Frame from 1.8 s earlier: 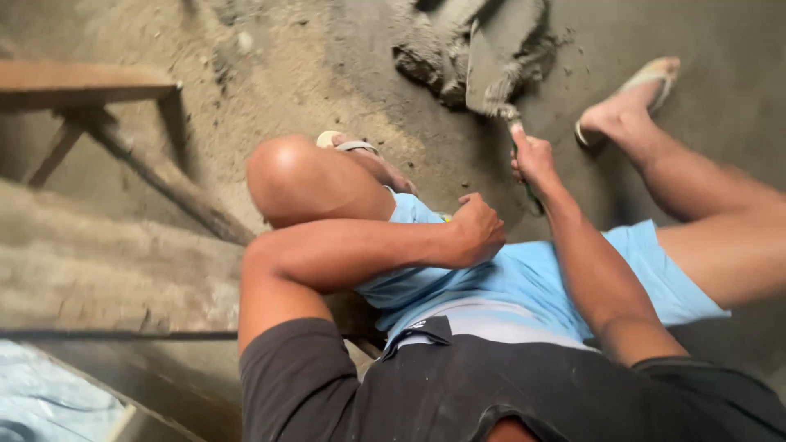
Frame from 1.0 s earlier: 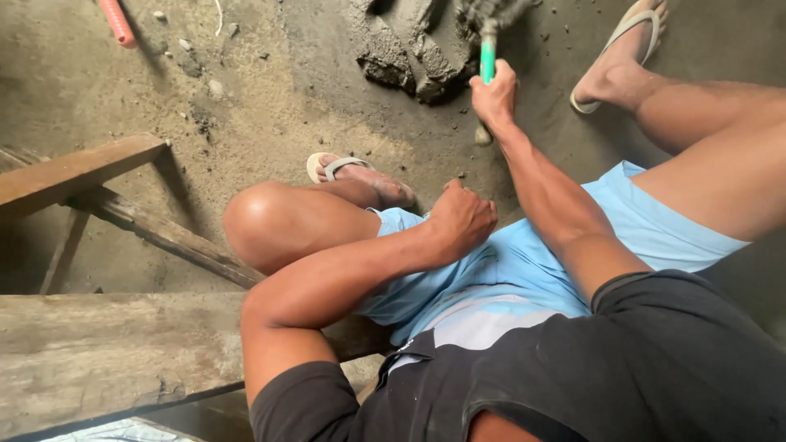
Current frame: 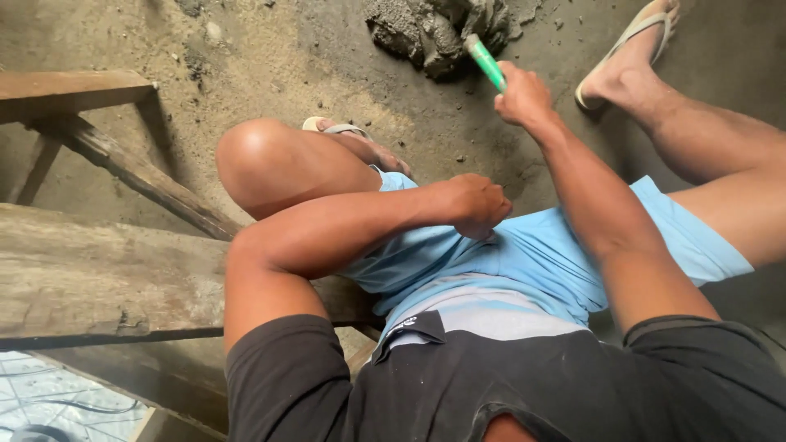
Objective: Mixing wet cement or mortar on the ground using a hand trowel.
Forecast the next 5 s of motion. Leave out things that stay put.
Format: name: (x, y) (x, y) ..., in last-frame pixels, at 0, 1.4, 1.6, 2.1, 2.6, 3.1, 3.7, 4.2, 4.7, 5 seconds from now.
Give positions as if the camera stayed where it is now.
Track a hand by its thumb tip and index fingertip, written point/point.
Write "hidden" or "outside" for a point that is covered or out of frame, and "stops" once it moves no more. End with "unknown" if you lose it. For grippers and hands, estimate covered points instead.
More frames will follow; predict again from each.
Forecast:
green-handled trowel: (474, 45) (461, 27) outside (447, 65) (414, 28) (455, 11) outside outside outside (441, 24)
left hand: (492, 230)/(491, 218) (490, 221)/(479, 224) (487, 216)/(479, 222) (480, 223)/(471, 225) (476, 221)/(470, 224) (480, 199)/(471, 198) (465, 233)/(463, 239) (457, 213)/(462, 216) (462, 226)/(466, 229) (468, 216)/(471, 215)
right hand: (501, 98)/(496, 72) (468, 80)/(488, 93) (474, 20)/(463, 47) (482, 105)/(490, 99) (442, 78)/(439, 71) (453, 78)/(462, 77) (330, 46)/(342, 47) outside outside/(508, 40) (450, 41)/(459, 75)

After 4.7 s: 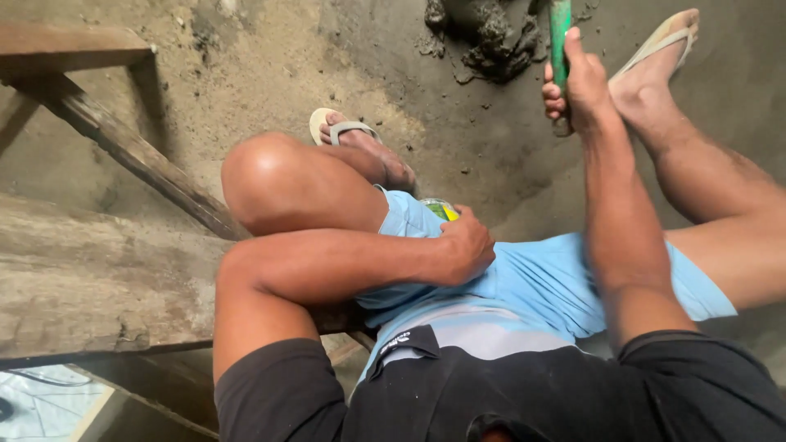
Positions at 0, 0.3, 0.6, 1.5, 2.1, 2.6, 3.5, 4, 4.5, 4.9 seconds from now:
green-handled trowel: (560, 18) (480, 42) (473, 76) (496, 13) (403, 63) outside (459, 36) (435, 95) (487, 24) (573, 7)
left hand: (472, 252)/(473, 253) (478, 242)/(480, 239) (485, 242)/(476, 241) (494, 235)/(485, 231) (488, 243)/(481, 239) (476, 243)/(472, 241) (481, 248)/(476, 243) (486, 251)/(479, 245) (484, 232)/(475, 229) (485, 243)/(485, 240)
right hand: (576, 25)/(549, 74) (486, 61)/(488, 97) (490, 103)/(492, 138) (504, 41)/(484, 77) (415, 111)/(415, 126) outside/(428, 5) (471, 66)/(478, 102) (443, 126)/(459, 144) (491, 54)/(467, 85) (579, 24)/(548, 73)

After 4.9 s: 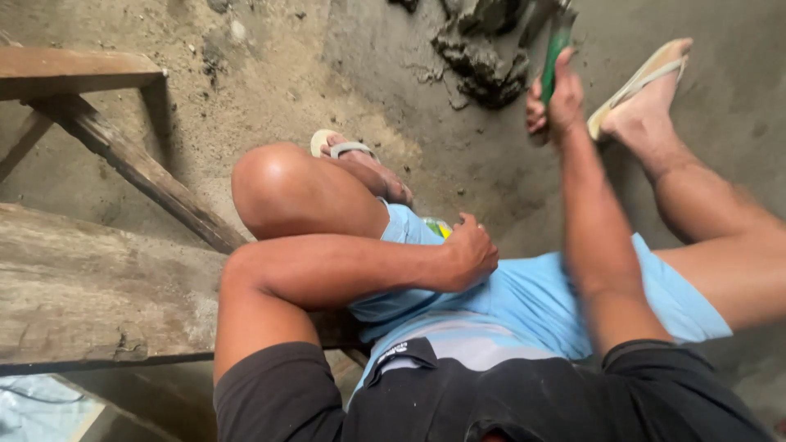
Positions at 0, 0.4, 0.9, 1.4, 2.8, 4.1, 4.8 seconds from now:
green-handled trowel: (562, 27) (521, 100) (527, 154) (471, 38) (461, 6) (446, 129) (375, 44)
left hand: (482, 253)/(481, 250) (488, 242)/(480, 237) (488, 250)/(481, 244) (506, 236)/(502, 230) (484, 248)/(475, 244) (480, 262)/(472, 255) (474, 258)/(466, 258)
right hand: (569, 43)/(541, 88) (530, 145)/(541, 152) (564, 179)/(576, 183) (483, 84)/(502, 82) (469, 30)/(449, 52) (468, 149)/(487, 162) (386, 72)/(397, 91)

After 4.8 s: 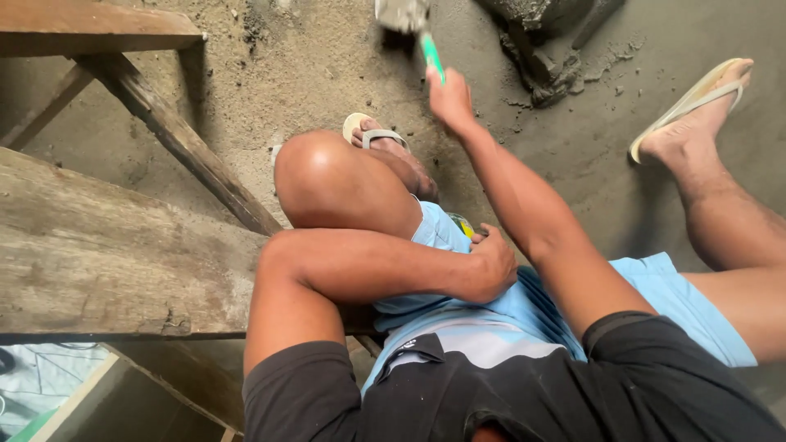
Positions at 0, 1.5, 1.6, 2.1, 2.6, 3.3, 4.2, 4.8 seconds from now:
green-handled trowel: (424, 36) (528, 12) (504, 13) (637, 44) (553, 45) (598, 71) (601, 4) (604, 110)
left hand: (499, 267)/(489, 264) (498, 266)/(495, 258) (497, 266)/(496, 257) (501, 269)/(498, 262) (507, 270)/(508, 257) (494, 269)/(483, 264) (492, 266)/(480, 260) (502, 276)/(497, 266)
right hand: (431, 66)/(438, 87) (528, 37)/(502, 67) (507, 40)/(488, 71) (636, 70)/(604, 95) (563, 71)/(569, 116) (600, 102)/(583, 138) (608, 34)/(591, 79) (632, 128)/(641, 166)

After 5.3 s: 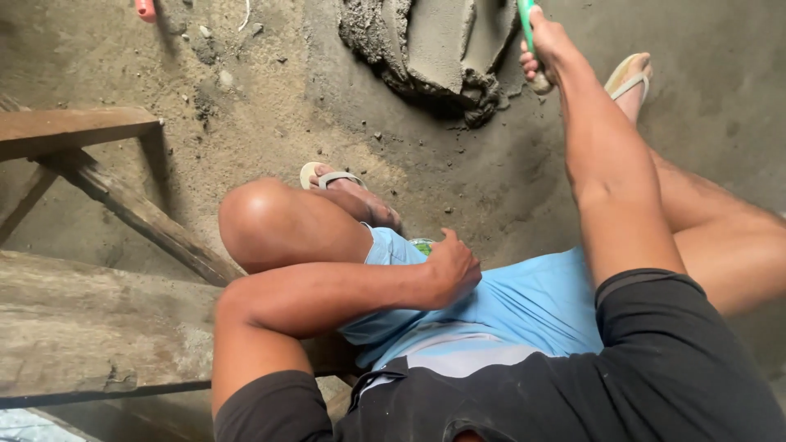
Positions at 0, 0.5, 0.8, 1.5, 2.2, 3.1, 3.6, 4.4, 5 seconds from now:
green-handled trowel: (527, 15) (492, 18) (471, 24) (454, 99) (542, 22) (511, 119) outside (462, 82) outside
left hand: (466, 274)/(462, 268) (464, 274)/(460, 267) (462, 265)/(460, 261) (469, 261)/(464, 257) (464, 265)/(466, 253) (463, 273)/(468, 263) (459, 285)/(461, 278) (463, 302)/(475, 288) (466, 292)/(473, 281)
right hand: (538, 8)/(525, 44) outside/(498, 48) (480, 30)/(492, 71) (478, 116)/(500, 148) (558, 41)/(550, 78) (541, 134)/(564, 162) outside/(540, 13) (487, 93)/(519, 118) outside/(532, 32)

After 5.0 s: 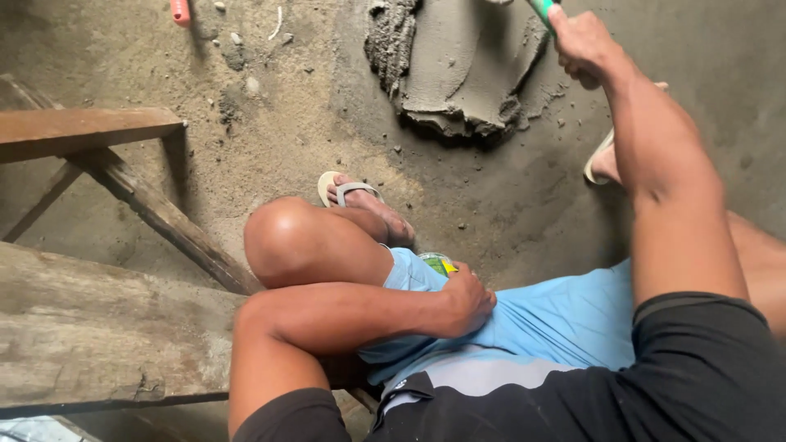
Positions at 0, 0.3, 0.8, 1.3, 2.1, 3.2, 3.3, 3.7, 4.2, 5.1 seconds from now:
green-handled trowel: (538, 6) (506, 10) (466, 64) (473, 136) (418, 93) (398, 112) (386, 108) (459, 125) (515, 140) (448, 66)
left hand: (481, 307)/(487, 295) (484, 290)/(485, 281) (481, 297)/(475, 292) (477, 300)/(469, 293) (467, 300)/(464, 298) (469, 309)/(463, 304) (467, 310)/(463, 308) (459, 308)/(458, 302) (459, 310)/(466, 301) (462, 311)/(463, 306)
right hand: (553, 2)/(561, 53) (524, 14)/(508, 0) (492, 74)/(516, 97) (498, 142)/(532, 166) (421, 116)/(426, 137) (394, 143)/(395, 155) (385, 138)/(392, 150) (451, 156)/(450, 166) (502, 171)/(490, 181) (446, 91)/(440, 105)

